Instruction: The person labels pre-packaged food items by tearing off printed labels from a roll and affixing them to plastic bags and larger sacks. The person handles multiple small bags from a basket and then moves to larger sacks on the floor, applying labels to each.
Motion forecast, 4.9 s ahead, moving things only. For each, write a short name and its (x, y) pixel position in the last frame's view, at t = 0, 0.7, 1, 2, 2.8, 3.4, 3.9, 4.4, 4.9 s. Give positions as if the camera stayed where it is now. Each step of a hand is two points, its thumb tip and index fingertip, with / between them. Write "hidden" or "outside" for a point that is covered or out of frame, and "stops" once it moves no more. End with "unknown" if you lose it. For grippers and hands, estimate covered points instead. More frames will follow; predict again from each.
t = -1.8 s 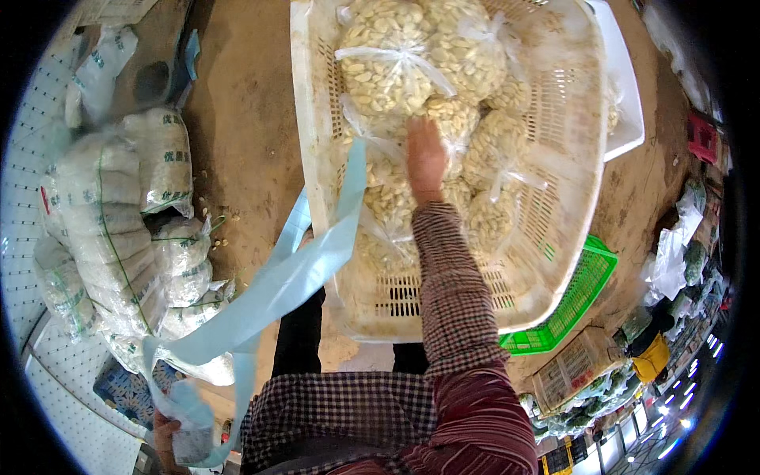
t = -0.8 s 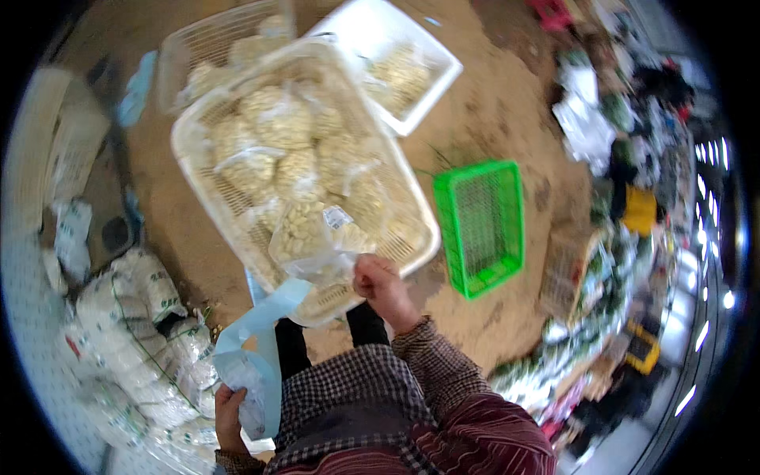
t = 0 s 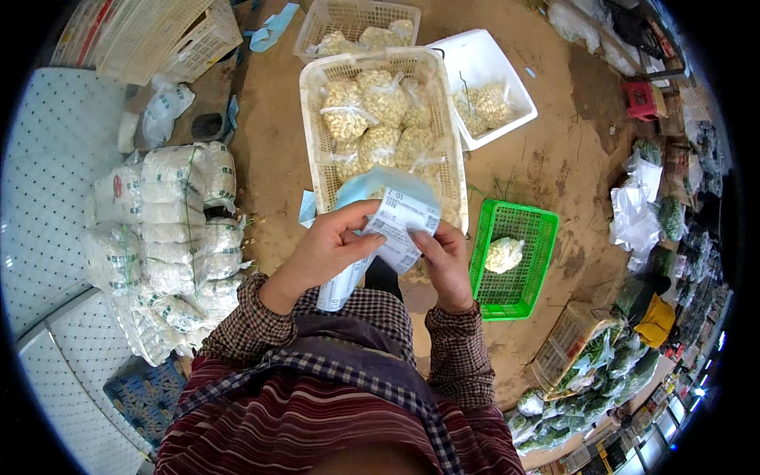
blue-backed label strip: (392, 220) (296, 241) (244, 227) (262, 165) (341, 235) (310, 201) (209, 242) (230, 241) (335, 206)
white printed label: hidden hidden hidden (280, 197) (254, 336) stops
left hand: (378, 243)/(383, 209) (270, 301)/(287, 249) (254, 263)/(262, 238) (262, 185)/(264, 165) (328, 247)/(361, 213) (218, 201)/(224, 163) (172, 284)/(168, 262) (239, 298)/(241, 256) (338, 264)/(345, 240)
right hand: (426, 231)/(412, 219) (343, 202)/(333, 185) (279, 237)/(285, 211) (137, 299)/(121, 298) (347, 270)/(338, 255) (339, 224)/(328, 209) (191, 224)/(175, 212) (253, 203)/(237, 191) (347, 239)/(349, 229)

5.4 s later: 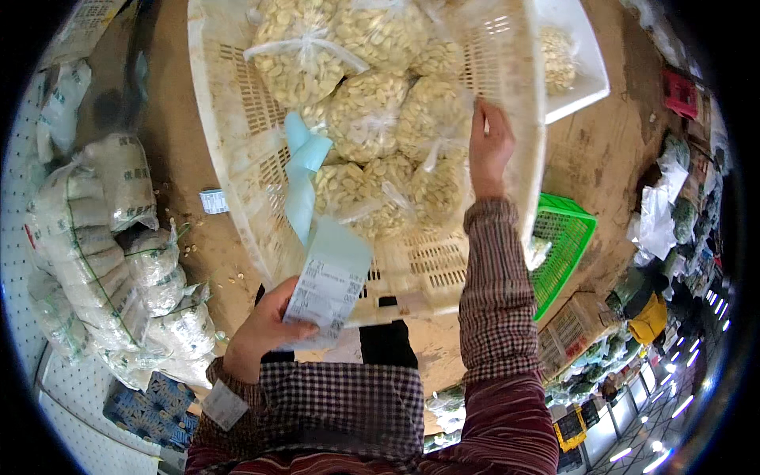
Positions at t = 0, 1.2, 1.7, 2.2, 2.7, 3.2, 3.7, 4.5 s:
blue-backed label strip: (327, 279) (408, 324) (370, 273) (342, 273) (353, 247) (300, 271) (328, 298) (190, 278)
bag of peeled garlic: (435, 119) (526, 304) (509, 299) stops
bag of peeled garlic: (441, 188) (441, 188) (441, 188) (441, 188) (442, 189) (471, 244) (535, 333) (474, 324)
left hand: (319, 333)/(323, 284) (381, 389)/(389, 323) (353, 373)/(355, 352) (325, 329)/(331, 302) (346, 303)/(345, 258) (290, 316)/(297, 298) (319, 346)/(321, 329) (128, 395)/(124, 377)
right hand: (475, 115)/(475, 110) (563, 373)/(559, 377) (361, 361)/(365, 343) (476, 181)/(478, 171) (454, 217)/(454, 223) (528, 321)/(522, 333) (561, 375)/(556, 376) (410, 245)/(406, 248)

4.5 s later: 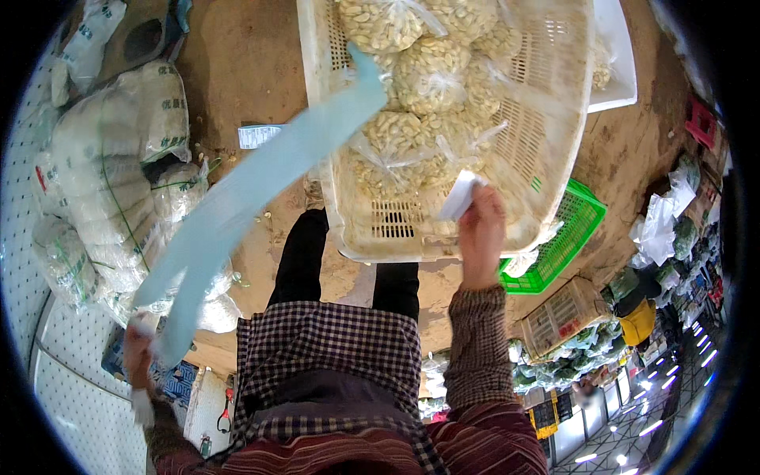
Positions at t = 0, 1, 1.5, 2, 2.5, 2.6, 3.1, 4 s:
blue-backed label strip: (226, 214) (260, 267) (404, 302) (397, 258) (365, 250) (372, 231) (351, 185) (401, 212)
bag of peeled garlic: (389, 148) (376, 160) (564, 276) (545, 256) stops
bag of peeled garlic: (457, 142) (457, 142) (457, 142) (457, 142) (457, 142) (457, 142) (457, 142) (573, 279)
left hand: (150, 347)/(145, 326) (257, 318)/(245, 269) (408, 339)/(422, 294) (399, 323)/(408, 277) (364, 280)/(379, 246) (361, 266)/(372, 233) (358, 225)/(357, 186) (417, 261)/(418, 237)
right hand: (471, 187)/(468, 188) (430, 237)/(431, 251) (573, 327)/(569, 328) (441, 284)/(439, 283) (421, 223)/(416, 219) (463, 172)/(457, 170) (416, 170)/(428, 150) (582, 334)/(582, 326)

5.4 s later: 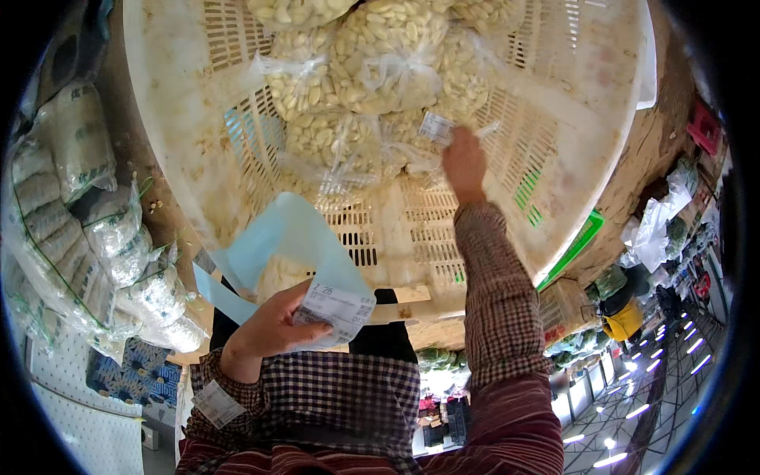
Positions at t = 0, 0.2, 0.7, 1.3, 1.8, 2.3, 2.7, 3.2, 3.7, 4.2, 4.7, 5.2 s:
blue-backed label strip: (315, 267) (309, 278) (419, 344) (434, 416) (260, 365) (208, 291) (195, 292) (204, 352) outside outside hidden hidden
bag of peeled garlic: (427, 142) (433, 139) (457, 323) (557, 282) (557, 282) (557, 282) (557, 282) (557, 282) hidden hidden hidden hidden
bag of peeled garlic: (297, 11) (297, 11) (297, 11) (297, 11) (297, 11) (297, 11) (297, 11) (465, 164) (554, 289) (556, 269) stops
left hand: (325, 329)/(336, 290) (319, 324)/(331, 296) (428, 365)/(446, 334) (441, 447)/(457, 414) (308, 407)/(308, 381) (216, 349)/(214, 308) (205, 355)/(203, 313) (224, 398)/(214, 367) outside outside unknown
right hand: (448, 150)/(454, 130) (447, 163)/(449, 172) (496, 395)/(489, 411) (513, 373)/(510, 354) (303, 408)/(303, 394) outside (285, 21)/outside (601, 278)/(582, 285) (558, 332)/(563, 321) unknown

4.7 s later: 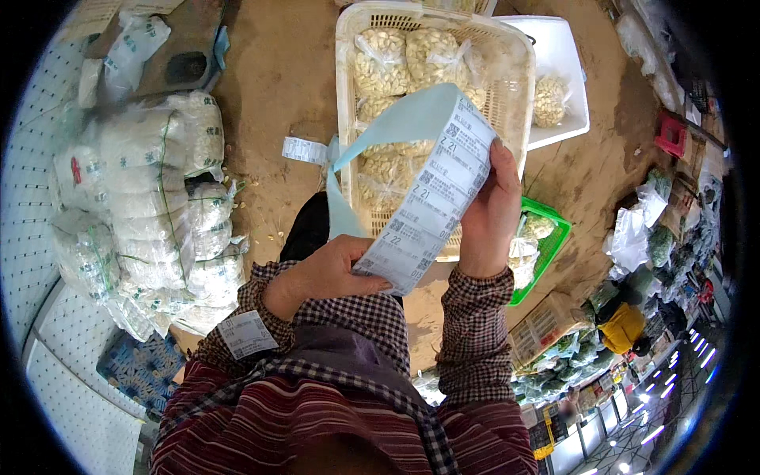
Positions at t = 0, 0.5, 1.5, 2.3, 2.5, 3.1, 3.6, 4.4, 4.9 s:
blue-backed label strip: (427, 190) (462, 226) (424, 298) (426, 474) outside (365, 259) (362, 176) (378, 179) (457, 213)
bag of peeled garlic: (470, 88) (470, 88) (470, 88) (470, 88) (470, 88) (470, 88) (470, 88) (445, 92) (524, 274)
left hand: (386, 288)/(399, 262) (389, 354)/(410, 320) (344, 390)/(357, 354) outside/(330, 461) outside (376, 297)/(384, 261) (360, 201)/(367, 179) (374, 215)/(374, 175) (457, 249)/(464, 200)
right hand: (498, 145)/(493, 145) (561, 137)/(543, 125) (640, 153)/(589, 89) unknown

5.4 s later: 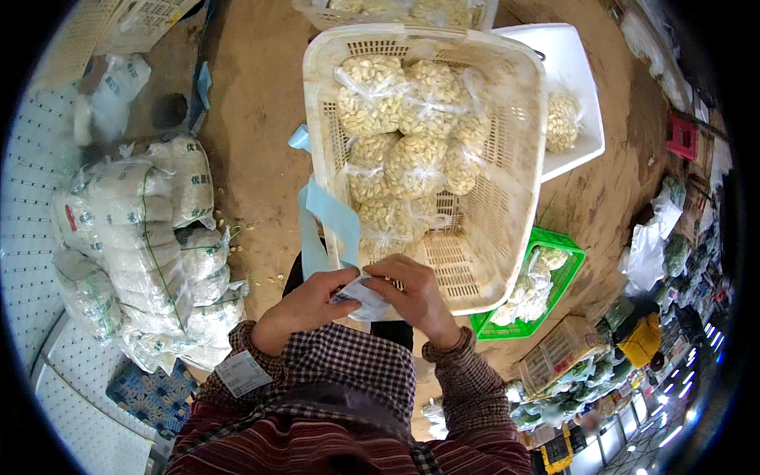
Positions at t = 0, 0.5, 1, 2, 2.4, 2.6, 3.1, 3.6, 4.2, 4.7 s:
blue-backed label strip: (344, 267) (306, 243) (312, 247) (340, 258) (383, 299) (392, 294) (359, 277) (337, 240) (353, 236) (390, 302)
bag of peeled garlic: (370, 94) (370, 94) (382, 89) (429, 176) (533, 333) (525, 296) stops
bag of peeled garlic: (416, 166) (416, 166) (416, 166) (416, 166) (416, 166) (416, 166) (416, 166) (416, 166) (411, 164) (485, 309)
left hand: (358, 305)/(360, 289) (295, 279)/(307, 258) (303, 279)/(315, 259) (345, 288)/(345, 262) (384, 317)/(385, 304) (396, 308)/(394, 301) (353, 296)/(369, 272) (336, 260)/(343, 240) (356, 259)/(358, 224) (382, 317)/(393, 300)
right hand: (369, 286)/(372, 271) (381, 113)/(382, 107) (381, 100)/(372, 105) (504, 239)/(493, 229) (542, 375)/(539, 373) (516, 325)/(516, 314) (390, 262)/(385, 258) (391, 183)/(396, 165) (423, 179)/(419, 179) (512, 360)/(510, 367)

